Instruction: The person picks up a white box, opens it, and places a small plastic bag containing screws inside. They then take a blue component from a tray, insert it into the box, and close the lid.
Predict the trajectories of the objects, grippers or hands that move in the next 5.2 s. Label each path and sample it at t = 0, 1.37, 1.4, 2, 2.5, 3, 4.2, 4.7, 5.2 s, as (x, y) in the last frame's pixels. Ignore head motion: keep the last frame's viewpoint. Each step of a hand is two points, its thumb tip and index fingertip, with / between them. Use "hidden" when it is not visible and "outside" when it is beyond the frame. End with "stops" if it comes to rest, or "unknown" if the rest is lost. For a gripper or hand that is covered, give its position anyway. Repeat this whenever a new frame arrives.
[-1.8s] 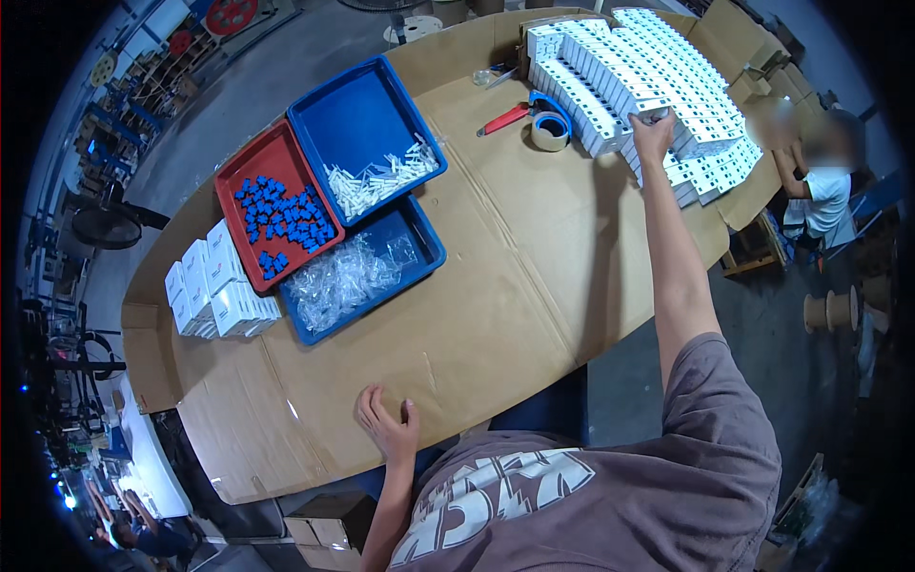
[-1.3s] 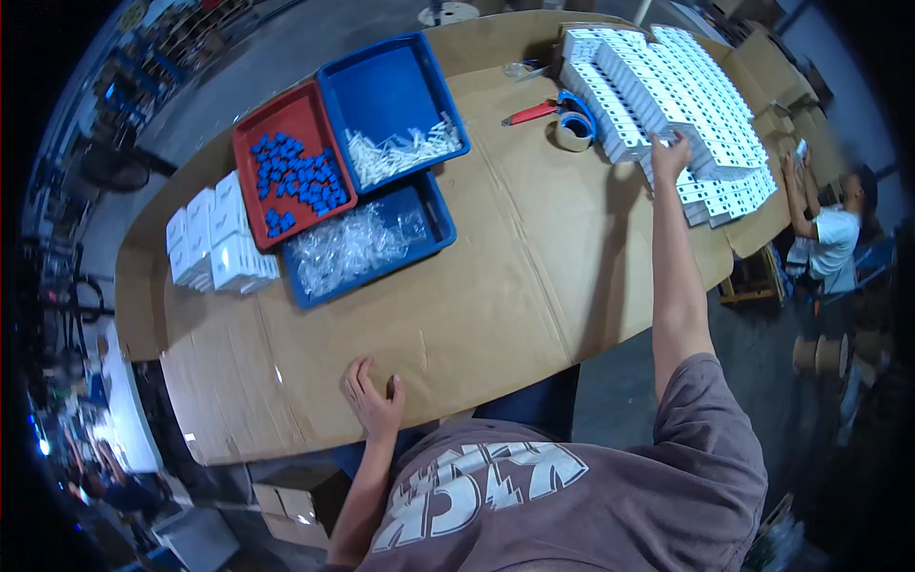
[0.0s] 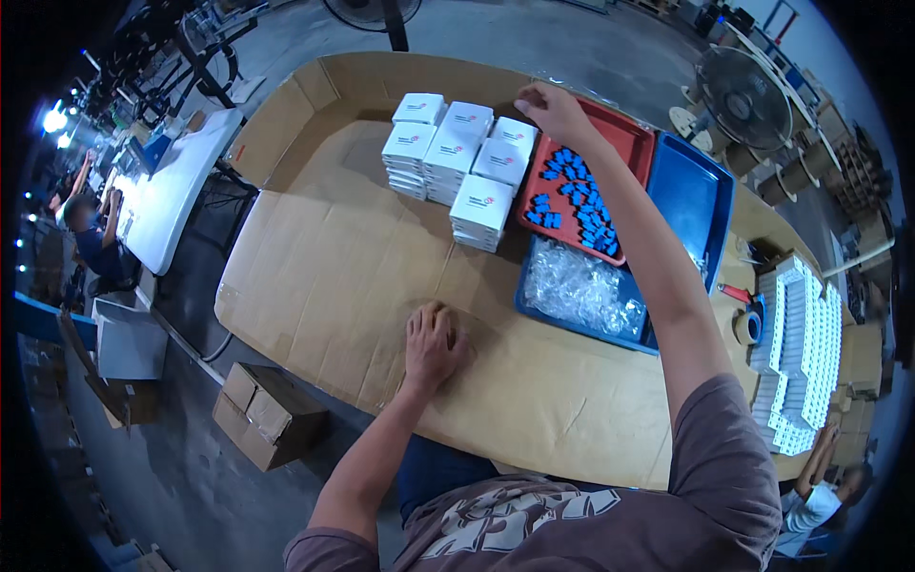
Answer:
white plastic box base: (513, 136) (668, 316) (660, 333) (577, 414) (584, 416) (587, 416) (585, 397) (590, 393) (599, 418)
white square box lid: (515, 133) (674, 321) (667, 337) (586, 419) (592, 420) (595, 419) (592, 399) (596, 398) (607, 424)
left hand: (460, 333)/(449, 312) (466, 329)/(460, 309) (469, 331)/(465, 311) (586, 413)/(596, 414) (587, 410)/(603, 409) (590, 413)/(606, 412) (583, 391)/(596, 378) (599, 418)/(597, 363) (614, 463)/(606, 383)
right hand: (516, 103)/(523, 95) (688, 322)/(688, 267) (682, 341)/(680, 288) (579, 455)/(602, 403) (575, 454)/(603, 400) (585, 459)/(603, 404) (607, 439)/(604, 382) (586, 441)/(614, 402) (616, 459)/(632, 421)

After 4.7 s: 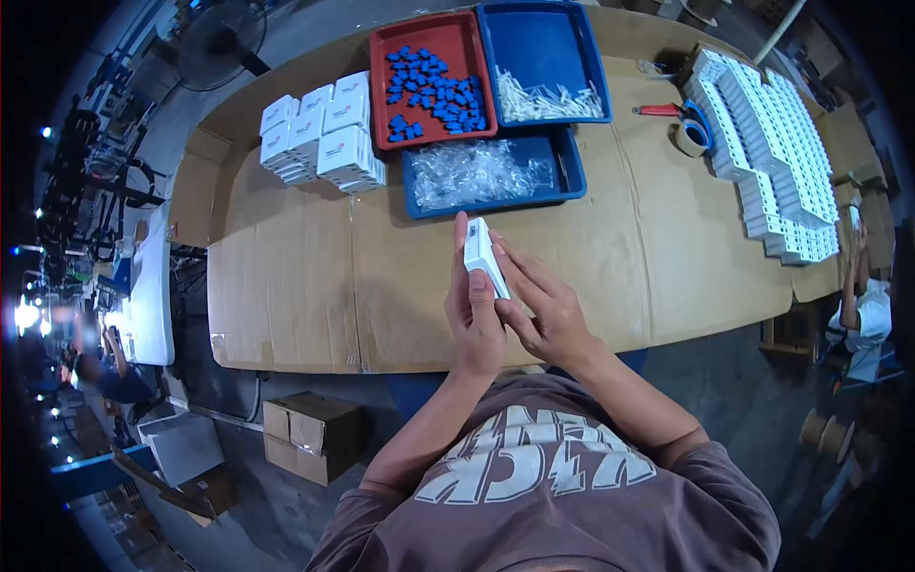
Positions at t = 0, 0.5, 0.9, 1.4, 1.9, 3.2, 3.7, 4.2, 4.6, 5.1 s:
white plastic box base: (482, 259) (560, 308) (536, 331) (508, 300) (476, 274) (481, 342) (445, 356) (450, 329) (461, 312) (469, 319)
white square box lid: (490, 260) (526, 290) (509, 301) (490, 293) (475, 297) (492, 317) (486, 327) (483, 306) (494, 302) (547, 252)
left hand: (468, 271)/(460, 224) (495, 309)/(463, 235) (490, 353)/(457, 244) (470, 355)/(448, 250) (462, 368)/(445, 269) (423, 279)/(483, 249) (434, 284)/(494, 259) (448, 286)/(495, 257) (512, 318)/(480, 258) (499, 328)/(474, 276)
right hand: (494, 306)/(495, 252) (522, 310)/(514, 260) (491, 324)/(497, 259) (479, 317)/(480, 262) (477, 331)/(472, 268) (495, 368)/(461, 259) (499, 364)/(470, 268) (510, 364)/(485, 266) (516, 334)/(506, 273) (574, 244)/(566, 253)

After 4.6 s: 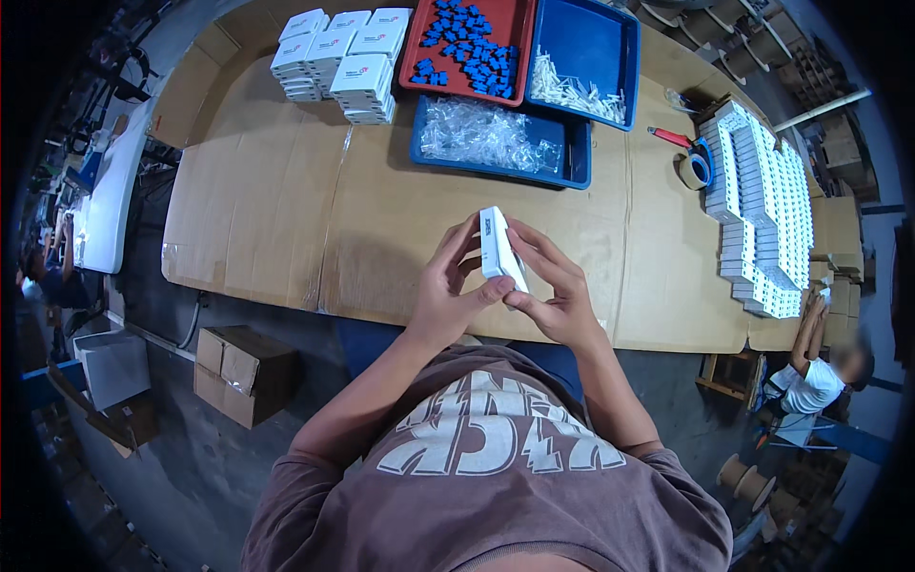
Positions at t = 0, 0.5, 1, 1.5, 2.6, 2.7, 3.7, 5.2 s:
white plastic box base: (496, 249) (475, 265) (463, 256) stops
white square box lid: (510, 253) (547, 226) (517, 263) (531, 274) stops
small clear plastic bag: hidden hidden hidden hidden (542, 233) (544, 234) (501, 224) (492, 181)
left hand: (507, 279)/(483, 213) (478, 290)/(462, 232) (449, 285)/(435, 232) (454, 285)/(442, 233) (525, 239)/(523, 233) (526, 241)/(528, 244) (501, 233)/(502, 231) (480, 172)/(490, 183)
right hand: (504, 297)/(510, 233) (567, 228)/(556, 235) (536, 290)/(542, 278) (539, 282)/(540, 260) (570, 229)/(562, 224) (570, 233)/(563, 228) (518, 252)/(518, 230) (514, 200)/(516, 184)

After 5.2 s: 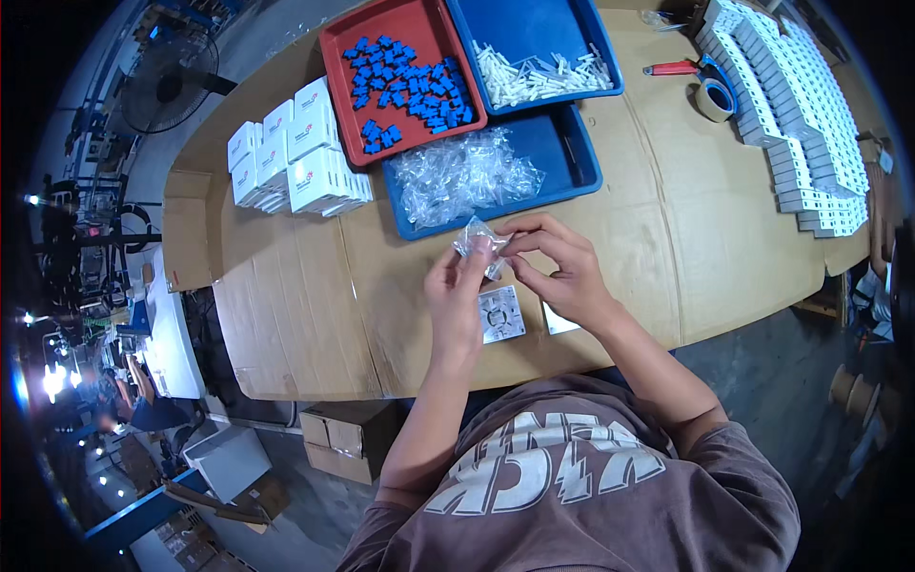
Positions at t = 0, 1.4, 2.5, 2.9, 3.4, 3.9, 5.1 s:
small clear plastic bag: (483, 247) (542, 296) (538, 332) (530, 352) (516, 350) (505, 328) (497, 288)
left hand: (467, 243)/(487, 242) (540, 329)/(528, 285) (534, 320)/(555, 318) (516, 326)/(551, 328) (497, 313)/(543, 320) (479, 303)/(524, 318) (460, 263)/(520, 259)
right hand: (515, 260)/(508, 245) (543, 302)/(541, 283) (548, 309)/(546, 309) (533, 350)/(528, 345) (532, 354)/(518, 343) (596, 83)/(594, 78) (599, 101)/(590, 94)

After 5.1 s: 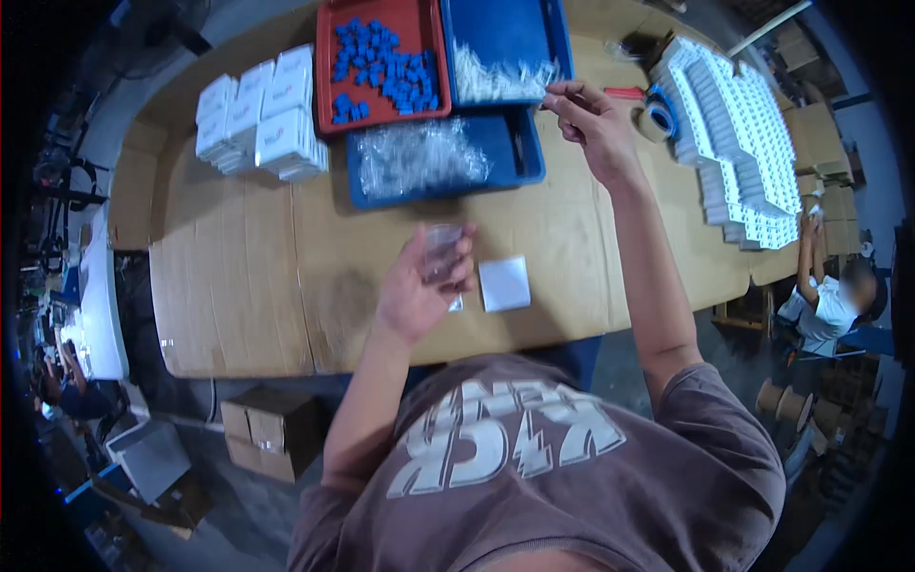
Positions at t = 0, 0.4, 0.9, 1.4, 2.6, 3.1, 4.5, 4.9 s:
small clear plastic bag: (443, 252) (480, 261) (479, 277) (483, 280) (449, 261) (449, 275) (479, 276) (479, 310)
white plastic wall anchor: hidden hidden hidden hidden hidden (489, 78) (481, 262) (490, 314)
left hand: (412, 224)/(466, 228) (456, 220)/(508, 240) (458, 238)/(507, 257) (468, 243)/(503, 250) (430, 241)/(469, 242) (429, 258)/(466, 259) (453, 247)/(494, 244) (456, 287)/(488, 271)
right hand: (555, 99)/(547, 94) (502, 229)/(495, 219) (495, 241)/(485, 242) (483, 281)/(481, 283) (499, 74)/(497, 72) (494, 81)/(496, 80) (490, 250)/(483, 242) (493, 300)/(486, 288)

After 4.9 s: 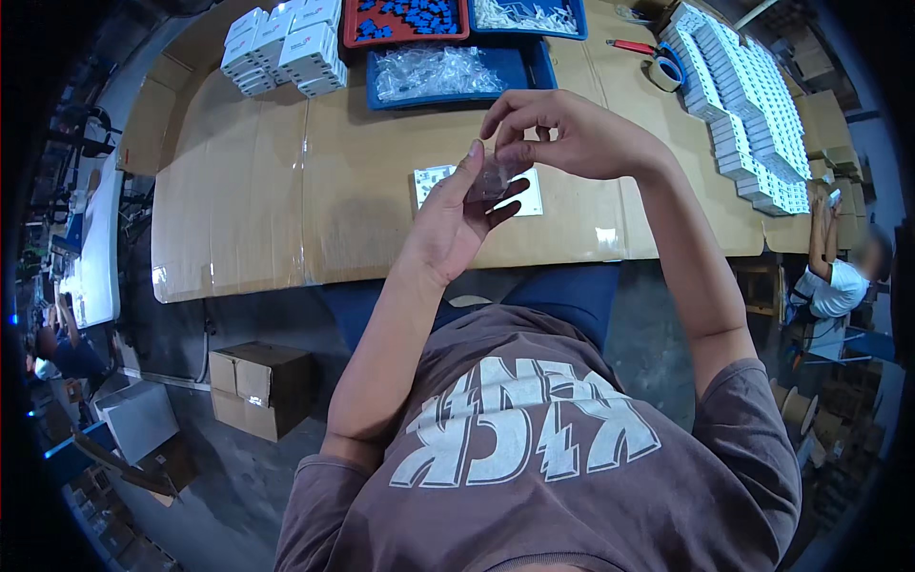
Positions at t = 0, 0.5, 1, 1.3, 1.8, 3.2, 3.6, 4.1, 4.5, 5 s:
small clear plastic bag: (490, 177) (498, 230) (502, 267) (493, 255) (490, 229) (475, 218) (463, 224) (456, 200) (460, 132) (467, 154)
white plastic wall anchor: (502, 176) (493, 247) (495, 274) (486, 269) (488, 238) (473, 223) (460, 231) (453, 212) (462, 149) (463, 174)
white plastic wall anchor: hidden hidden hidden hidden hidden hidden hidden (550, 24) (571, 2) (488, 110)
left hand: (467, 146)/(501, 148) (467, 198)/(509, 190) (480, 234)/(513, 218) (464, 223)/(514, 233) (459, 208)/(505, 215) (447, 198)/(491, 208) (434, 205)/(479, 212) (422, 181)/(471, 180) (422, 109)/(477, 97) (428, 129)/(483, 121)
right hand: (506, 155)/(498, 150) (504, 212)/(487, 191) (501, 271)/(495, 247) (521, 214)/(500, 196) (557, 49)/(552, 55) (559, 15)/(562, 10) (558, 18)/(554, 17) (559, 20)/(563, 15) outside (503, 109)/(474, 88)

